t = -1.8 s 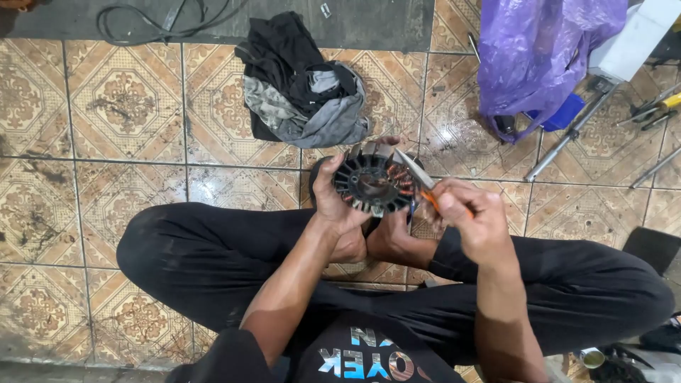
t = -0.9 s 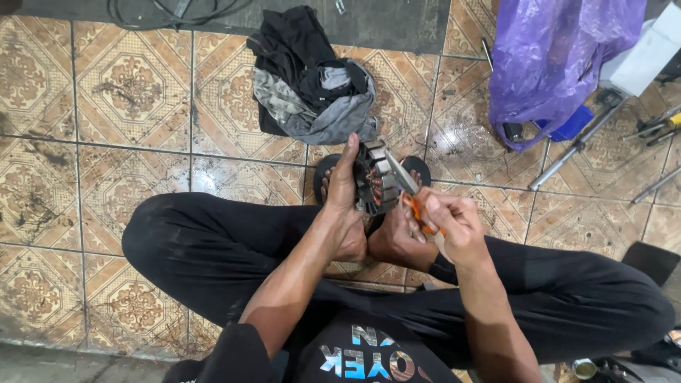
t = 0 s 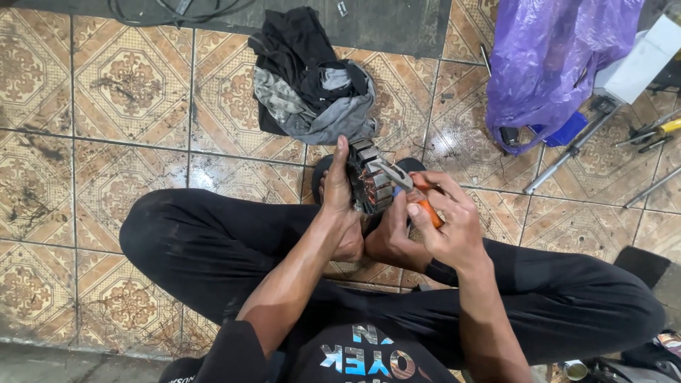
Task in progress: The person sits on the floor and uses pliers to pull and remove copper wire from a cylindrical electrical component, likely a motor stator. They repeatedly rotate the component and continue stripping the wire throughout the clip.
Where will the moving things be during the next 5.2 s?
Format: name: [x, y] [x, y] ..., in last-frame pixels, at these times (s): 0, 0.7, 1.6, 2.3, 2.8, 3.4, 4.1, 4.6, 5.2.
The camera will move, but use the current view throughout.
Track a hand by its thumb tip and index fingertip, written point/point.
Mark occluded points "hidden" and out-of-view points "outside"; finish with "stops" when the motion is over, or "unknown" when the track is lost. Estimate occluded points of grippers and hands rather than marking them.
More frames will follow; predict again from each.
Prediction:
round motor stator with copper windings: [369, 177] [367, 186] [390, 174] [392, 178] [407, 190] [386, 180] [381, 176] [386, 166] [402, 183]
orange-handled long-nose pliers: [413, 188] [403, 208] [406, 195] [441, 193] [447, 187] [420, 182] [418, 191] [456, 177] [465, 183]
left hand: [342, 133]/[359, 138] [344, 142]/[376, 157] [399, 201]/[407, 133] [394, 206]/[415, 137] [404, 222]/[419, 155] [393, 204]/[390, 139] [385, 206]/[380, 146] [404, 200]/[393, 122] [411, 216]/[406, 124]
right hand: [411, 202]/[415, 207] [422, 210]/[418, 238] [418, 200]/[420, 241] [460, 202]/[440, 222] [458, 186]/[447, 218] [419, 192]/[424, 201] [425, 200]/[430, 226] [481, 181]/[470, 211] [485, 188]/[465, 180]

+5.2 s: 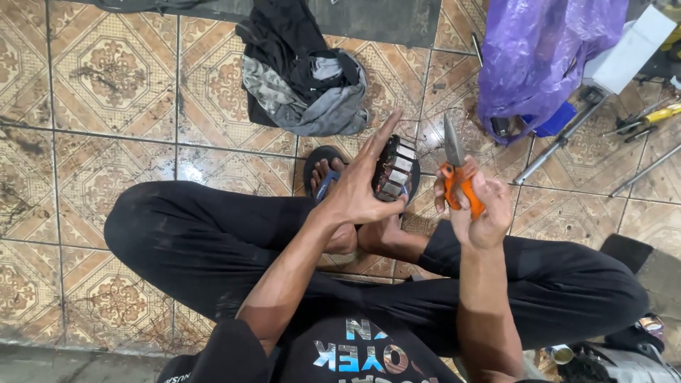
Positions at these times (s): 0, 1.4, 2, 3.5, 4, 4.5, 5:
round motor stator with copper windings: [395, 168] [377, 150] [382, 168] [383, 167] [384, 166] [380, 159] [373, 190]
orange-handled long-nose pliers: [458, 169] [457, 184] [504, 154] [426, 173] [430, 175] [421, 170] [422, 180]
left hand: [404, 202]/[399, 108] [393, 183]/[344, 86] [381, 210]/[390, 139] [376, 183]/[375, 142] [404, 209]/[396, 128] [388, 191]/[376, 123] [373, 194]/[392, 165]
right hand: [478, 173]/[458, 166] [480, 191]/[460, 189] [526, 167]/[505, 203] [444, 172]/[423, 185] [446, 172]/[432, 198] [439, 168]/[422, 179] [435, 189]/[433, 212]

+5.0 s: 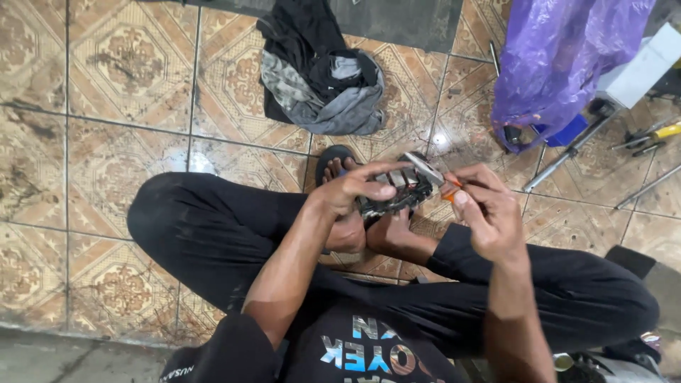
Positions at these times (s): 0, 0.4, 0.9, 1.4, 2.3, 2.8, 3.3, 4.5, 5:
round motor stator with copper windings: [395, 190] [392, 210] [417, 166] [407, 173] [420, 179] [415, 188] [404, 190] stops
orange-handled long-nose pliers: [444, 183] [441, 196] [464, 185] [449, 192] [478, 180] [472, 177] [474, 194] stops
left hand: [397, 194]/[414, 166] [384, 186]/[442, 159] [438, 234]/[410, 118] [434, 203]/[414, 128] [411, 209]/[446, 142] [406, 188]/[436, 149] [384, 172]/[440, 149] [380, 175]/[437, 154] [376, 175]/[436, 155]
right hand: [457, 192]/[453, 215] [451, 204]/[458, 230] [482, 191]/[470, 226] [468, 193]/[455, 222] [506, 182]/[496, 217] [487, 171]/[465, 197] [489, 199]/[498, 233] stops

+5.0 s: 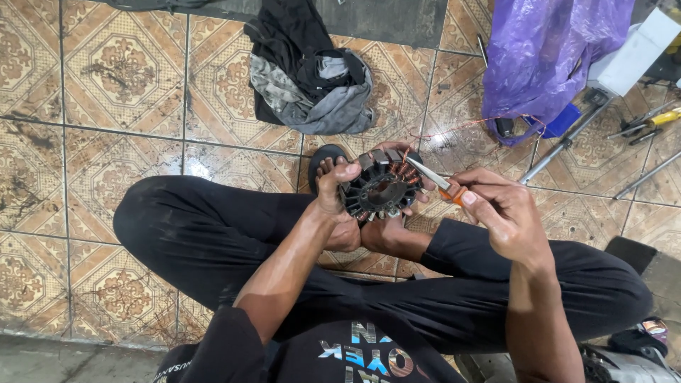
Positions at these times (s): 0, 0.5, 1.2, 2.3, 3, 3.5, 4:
orange-handled long-nose pliers: [448, 187] [470, 185] [450, 186] [469, 189] [443, 188] stops
left hand: [351, 170]/[412, 149] [347, 167]/[412, 146] [352, 172]/[415, 150] [346, 177]/[419, 149] [370, 191]/[412, 148] [359, 198]/[417, 153] [377, 226]/[411, 149]
right hand: [466, 192]/[477, 227] [487, 187]/[486, 226] [468, 190]/[479, 225] [487, 191]/[489, 226] [455, 200]/[463, 227] [466, 189]/[454, 208] [465, 186]/[457, 216]

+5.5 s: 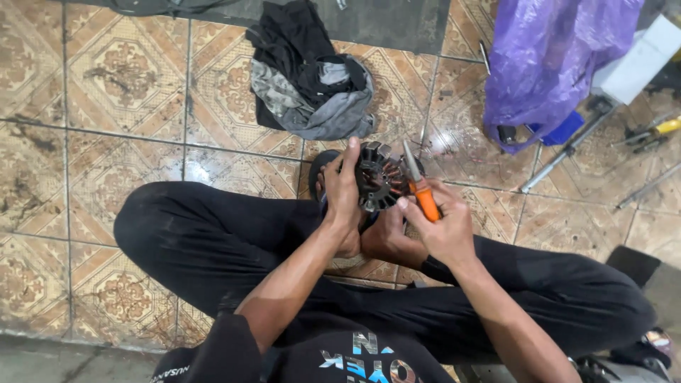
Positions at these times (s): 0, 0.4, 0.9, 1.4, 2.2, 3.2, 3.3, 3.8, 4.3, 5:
round motor stator with copper windings: [378, 178] [365, 166] [372, 176] [373, 187] [371, 181] [392, 171] [394, 173] [382, 190] [343, 161] [328, 144]
orange-handled long-nose pliers: [419, 185] [408, 180] [405, 188] [413, 200] [411, 197] [422, 202] [426, 199] [439, 202] [532, 195] [501, 153]
left hand: [358, 133]/[349, 137] [345, 133]/[347, 160] [353, 133]/[363, 149] [358, 136]/[366, 145] [353, 133]/[365, 144] [393, 237]/[394, 119] [415, 222]/[399, 119] [388, 222]/[413, 154] [318, 140]/[368, 138] [361, 148]/[312, 119]
right hand: [403, 202]/[411, 208] [402, 189]/[409, 197] [416, 178]/[422, 224] [436, 200]/[429, 226] [418, 205]/[412, 229] [438, 209]/[427, 239] [443, 203]/[436, 236] [440, 216]/[442, 228] [533, 216]/[526, 182] [519, 157]/[487, 153]

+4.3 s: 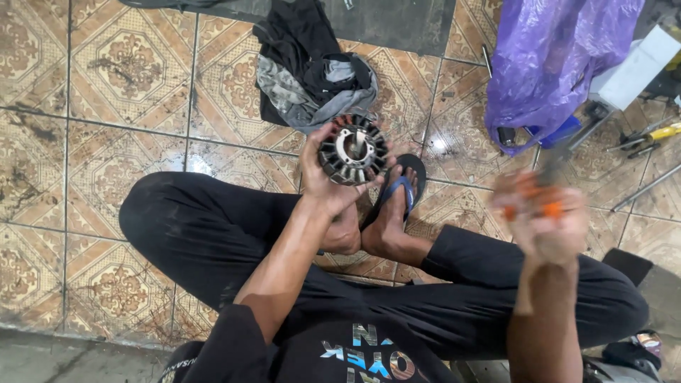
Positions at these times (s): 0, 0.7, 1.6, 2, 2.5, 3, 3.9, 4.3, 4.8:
round motor stator with copper windings: [353, 150] [338, 133] [383, 149] [385, 154] [388, 153] [396, 164] [384, 158] [382, 160] [394, 158]
orange-handled long-nose pliers: [537, 189] [509, 148] [419, 174] [421, 173] [419, 173] [427, 178] [410, 174] [405, 171] [423, 173]
left hand: [330, 128]/[378, 128] [370, 138]/[323, 109] [401, 170]/[384, 110] [400, 180]/[395, 119] [400, 177]/[392, 118] [415, 198]/[410, 128] [386, 186]/[382, 127] [390, 190]/[378, 129] [423, 183]/[397, 120]
right hand: [537, 209]/[532, 176] [526, 151]/[495, 147] [429, 180]/[426, 209] [431, 179]/[425, 208] [428, 179]/[423, 209] [439, 176]/[433, 216] [400, 179]/[404, 198] [405, 172]/[403, 195] [427, 182]/[423, 199]

